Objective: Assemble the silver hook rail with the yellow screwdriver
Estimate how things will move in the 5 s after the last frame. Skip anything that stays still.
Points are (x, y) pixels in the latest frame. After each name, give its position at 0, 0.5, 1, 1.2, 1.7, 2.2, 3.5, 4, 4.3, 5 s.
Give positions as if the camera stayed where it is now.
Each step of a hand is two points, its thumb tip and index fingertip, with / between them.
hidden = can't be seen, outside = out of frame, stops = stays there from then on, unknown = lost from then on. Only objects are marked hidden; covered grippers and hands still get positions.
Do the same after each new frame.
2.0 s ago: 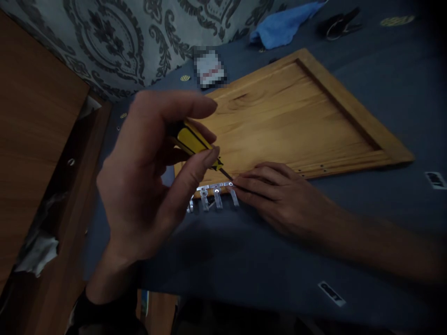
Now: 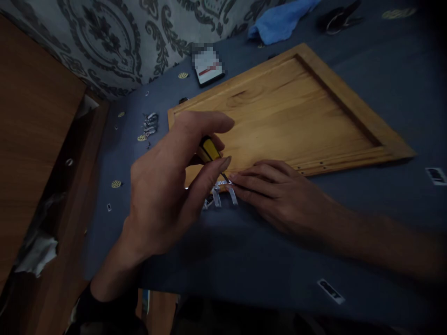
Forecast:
left hand: (229, 160)/(252, 134) (229, 158)/(254, 131) (233, 160)/(265, 128) (229, 161)/(253, 129) (225, 158)/(253, 132) (227, 155)/(259, 132) (236, 159)/(273, 119) (226, 158)/(256, 125) (225, 157)/(252, 123) (229, 160)/(266, 123)

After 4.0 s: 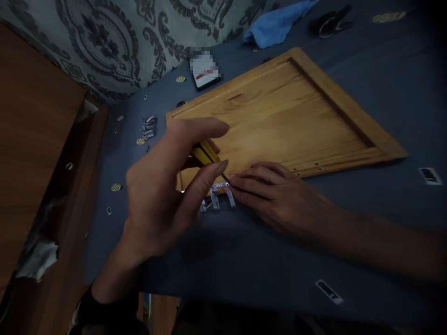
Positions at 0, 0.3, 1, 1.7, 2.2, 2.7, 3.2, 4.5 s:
yellow screwdriver: (207, 155) (206, 155) (213, 160) (215, 159) (212, 157) (216, 159) stops
left hand: (223, 163)/(248, 133) (222, 162)/(245, 131) (225, 164)/(259, 130) (221, 162)/(254, 133) (221, 163)/(246, 136) (221, 161)/(256, 133) (223, 163)/(249, 134) (227, 165)/(258, 131)

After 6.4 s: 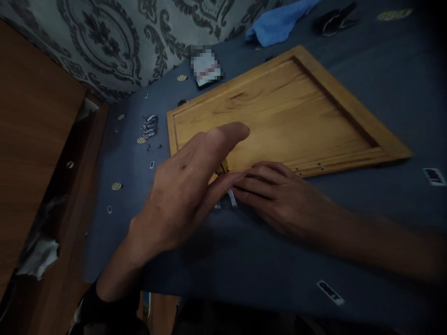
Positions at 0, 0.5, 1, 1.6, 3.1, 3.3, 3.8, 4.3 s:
yellow screwdriver: (223, 167) (218, 140) (235, 160) (234, 152) (213, 161) (217, 164) (220, 166) (212, 163)
left hand: (235, 169)/(247, 136) (232, 167)/(280, 143) (240, 164)/(294, 148) (243, 156)/(289, 135) (222, 165)/(253, 141) (226, 166)/(253, 145) (224, 168)/(250, 150) (220, 165)/(241, 143)

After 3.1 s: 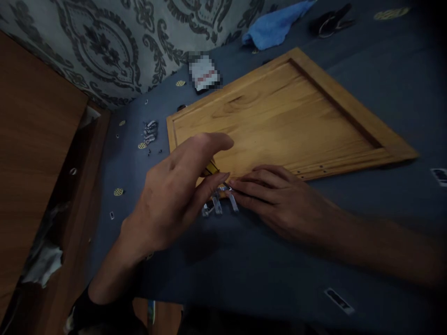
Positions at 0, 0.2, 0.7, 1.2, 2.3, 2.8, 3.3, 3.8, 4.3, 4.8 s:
yellow screwdriver: (211, 168) (215, 171) (218, 173) (210, 170) (215, 151) (228, 174) (233, 167) (223, 168) (202, 168) (210, 169)
left hand: (221, 172)/(250, 149) (225, 172)/(250, 152) (223, 174)/(248, 158) (218, 171)/(238, 150) (228, 174)/(274, 166) (247, 178)/(278, 157) (244, 171)/(260, 156) (235, 174)/(259, 148) (222, 174)/(236, 141) (226, 177)/(250, 152)

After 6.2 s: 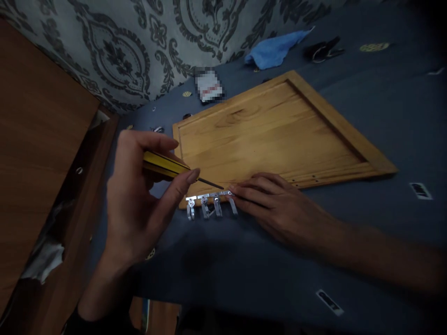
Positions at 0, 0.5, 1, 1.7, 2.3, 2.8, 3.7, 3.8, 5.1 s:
yellow screwdriver: (179, 170) (181, 168) (184, 168) (189, 173) stops
left hand: (201, 171)/(184, 150) (190, 157)/(171, 149) (191, 160)/(176, 159) (183, 165)/(180, 167) (243, 215)/(232, 181) (240, 214)/(232, 181) (244, 212)/(229, 181) (244, 211)/(230, 181) (152, 158)/(149, 153)
right hand: (248, 204)/(227, 200) (255, 199)/(230, 198) (253, 197)/(231, 195) (248, 203)/(230, 203) (248, 202)/(227, 203) (256, 197)/(235, 196) (252, 198)/(231, 197) (251, 198)/(230, 199) (255, 198)/(227, 200)

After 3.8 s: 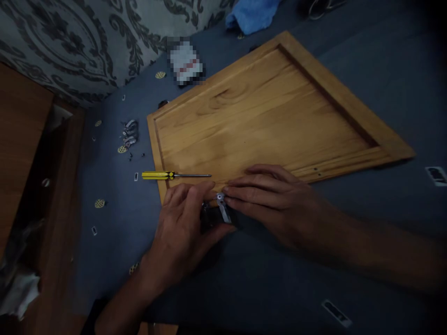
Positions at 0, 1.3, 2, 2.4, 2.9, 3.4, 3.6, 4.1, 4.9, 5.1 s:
small dark screw: hidden hidden (132, 161) (137, 166) (148, 178) (169, 201) (199, 203) (218, 196) hidden hidden
left hand: (236, 220)/(216, 185) (127, 161)/(123, 155) (139, 166)/(133, 158) (141, 170)/(134, 162) (118, 172)/(125, 171) (173, 201)/(168, 195) (205, 207)/(199, 200) (219, 199)/(219, 200) (220, 197)/(229, 198) (222, 197)/(226, 205)
right hand: (243, 203)/(219, 204) (248, 199)/(214, 212) (257, 199)/(228, 202) unknown

